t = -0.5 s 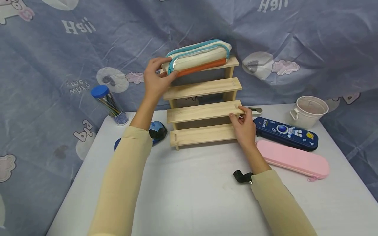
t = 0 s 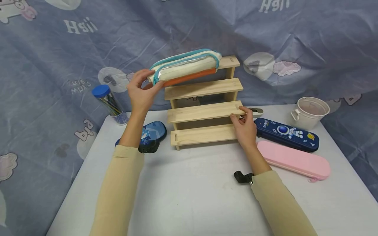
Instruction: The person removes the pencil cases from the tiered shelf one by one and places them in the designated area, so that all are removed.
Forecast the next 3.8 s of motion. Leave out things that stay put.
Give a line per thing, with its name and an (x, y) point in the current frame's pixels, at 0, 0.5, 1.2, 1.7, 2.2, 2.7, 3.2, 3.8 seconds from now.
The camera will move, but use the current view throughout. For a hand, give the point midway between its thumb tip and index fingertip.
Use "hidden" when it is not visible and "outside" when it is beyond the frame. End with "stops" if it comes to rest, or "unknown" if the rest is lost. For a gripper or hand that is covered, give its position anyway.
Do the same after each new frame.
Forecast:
cream pencil case with teal zippers and orange base: (185, 68) (177, 80) (167, 107) (158, 124) (151, 132) (143, 143) (136, 152) (135, 160)
left hand: (162, 76) (154, 90) (142, 120) (134, 136) (127, 145) (117, 155) (110, 165) (112, 173)

